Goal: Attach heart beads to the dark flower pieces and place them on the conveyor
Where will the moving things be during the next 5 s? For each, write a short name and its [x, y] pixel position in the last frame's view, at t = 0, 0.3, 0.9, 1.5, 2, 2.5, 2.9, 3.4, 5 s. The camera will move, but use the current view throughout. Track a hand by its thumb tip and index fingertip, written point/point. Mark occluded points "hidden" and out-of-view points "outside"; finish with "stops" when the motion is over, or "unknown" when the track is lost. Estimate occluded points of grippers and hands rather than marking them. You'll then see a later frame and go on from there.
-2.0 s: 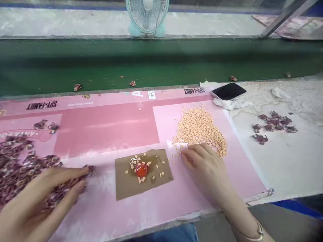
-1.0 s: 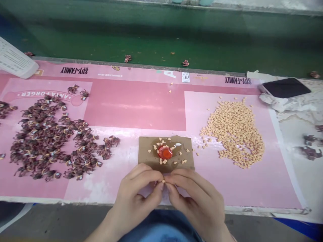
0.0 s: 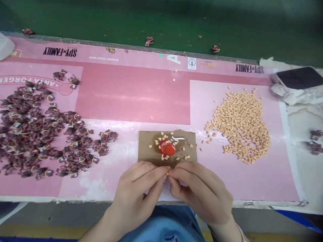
dark flower piece: hidden [159, 167] [158, 177] [164, 192] [162, 179] [152, 33] [166, 32] stops
dark flower piece: [28, 32] [28, 32] [28, 32] [28, 32] [28, 32] [28, 32] [89, 32] [119, 32] [96, 151]
beige heart bead: [168, 173] [176, 154] [177, 158] [166, 185] [163, 170] hidden hidden hidden hidden
left hand: [161, 173]/[172, 176] [151, 168]/[161, 162] [154, 172]/[161, 168] [159, 184]/[168, 180] [151, 173]/[155, 170] [139, 36]/[135, 38] [126, 34]/[124, 34] [115, 40]/[110, 36] [98, 152]/[93, 147]
right hand: [174, 172]/[170, 178] [183, 152]/[179, 158] [182, 155]/[178, 164] [176, 185]/[165, 187] [204, 177]/[188, 165] [221, 139]/[213, 140] [223, 136]/[212, 140] [250, 95]/[238, 96] unknown

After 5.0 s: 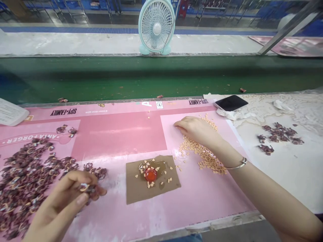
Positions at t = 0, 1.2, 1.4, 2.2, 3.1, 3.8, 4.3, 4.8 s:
dark flower piece: [90, 190] [128, 201] [135, 202] [142, 194] [139, 197] [108, 106] hidden hidden
dark flower piece: [63, 100] [63, 100] [63, 100] [63, 100] [63, 100] [63, 100] [63, 100] [148, 96]
beige heart bead: hidden [160, 177] [159, 175] [155, 188] hidden hidden hidden hidden
left hand: [91, 188]/[88, 185] [134, 194]/[143, 194] [136, 195]/[143, 196] [140, 197]/[142, 200] [145, 197]/[148, 192] [113, 106]/[112, 105] [136, 97]/[138, 92] [144, 97]/[147, 98]

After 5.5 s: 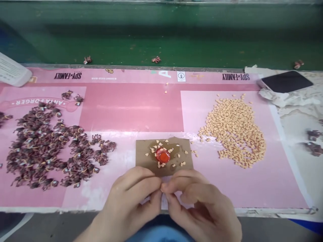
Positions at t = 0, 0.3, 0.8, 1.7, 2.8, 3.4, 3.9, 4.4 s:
dark flower piece: [154, 140] [147, 200] [148, 189] [150, 175] [161, 173] [126, 65] [193, 65] [193, 65]
dark flower piece: [87, 60] [87, 60] [87, 60] [87, 60] [87, 60] [87, 60] [192, 45] [162, 67]
beige heart bead: [162, 188] [160, 189] [165, 184] [171, 159] [166, 171] hidden hidden hidden
left hand: [156, 181]/[164, 190] [150, 187]/[159, 198] [151, 181]/[159, 189] [142, 175]/[144, 171] [158, 171]/[153, 172] [129, 53]/[130, 56] [169, 62]/[172, 62] [145, 85]/[147, 79]
right hand: [171, 186]/[180, 212] [166, 183]/[161, 188] [172, 177]/[168, 185] [175, 158]/[176, 168] [176, 185]/[162, 173] [247, 169]/[237, 156] [227, 148]/[218, 146] [216, 138]/[208, 141]

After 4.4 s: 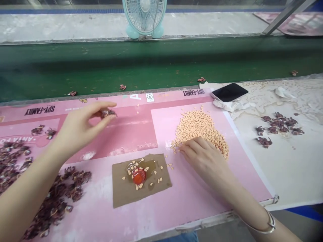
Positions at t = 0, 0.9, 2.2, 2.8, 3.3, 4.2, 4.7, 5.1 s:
dark flower piece: [107, 112] [122, 215] hidden hidden hidden hidden hidden hidden
dark flower piece: [72, 93] [72, 93] [72, 93] [72, 93] [72, 93] [154, 87] [155, 84] hidden
small white tissue piece: hidden hidden hidden hidden hidden hidden [204, 64] [34, 102]
crumpled white tissue: [231, 106] [231, 106] [231, 106] [231, 106] [229, 103] [218, 98] stops
left hand: [112, 115]/[116, 108] [127, 207]/[130, 217] [91, 193]/[97, 182] [87, 185]/[98, 176] unknown
right hand: [186, 149]/[182, 152] [137, 204]/[131, 209] [189, 166]/[184, 170] [177, 160]/[170, 158] [240, 107]/[234, 105] unknown

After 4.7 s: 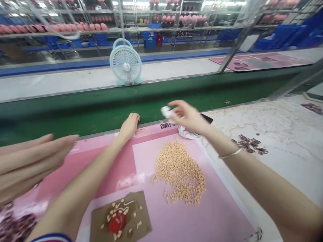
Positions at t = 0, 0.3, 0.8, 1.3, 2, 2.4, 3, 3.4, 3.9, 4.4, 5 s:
small white tissue piece: [166, 112] [28, 173] hidden hidden hidden hidden hidden hidden hidden hidden hidden
right hand: [165, 117]/[165, 109] [38, 170]/[9, 173] [124, 184]/[124, 168] [180, 214]/[177, 208] outside outside outside outside outside outside outside

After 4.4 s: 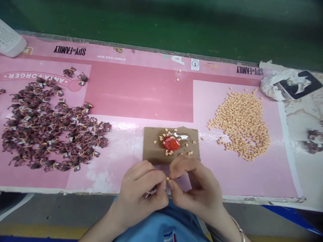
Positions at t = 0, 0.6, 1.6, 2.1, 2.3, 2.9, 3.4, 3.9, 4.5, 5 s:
dark flower piece: [149, 193] [151, 189] [152, 171] [160, 182] [160, 186] [161, 174] [136, 74] hidden hidden hidden
beige heart bead: [168, 179] [170, 180] [180, 146] [169, 183] [167, 185] [166, 172] hidden hidden hidden hidden
left hand: [158, 176]/[164, 189] [162, 176]/[166, 189] [156, 177]/[156, 162] [157, 166]/[158, 168] [159, 167]/[157, 171] [152, 165]/[152, 167] [136, 69]/[133, 72] [100, 25]/[97, 38] [83, 86]/[87, 84] [102, 126]/[117, 121]
right hand: [168, 176]/[174, 180] [172, 178]/[182, 179] [184, 149]/[193, 155] [175, 177]/[201, 211] [174, 178]/[194, 214] [173, 187]/[168, 198] [215, 158]/[219, 156] unknown

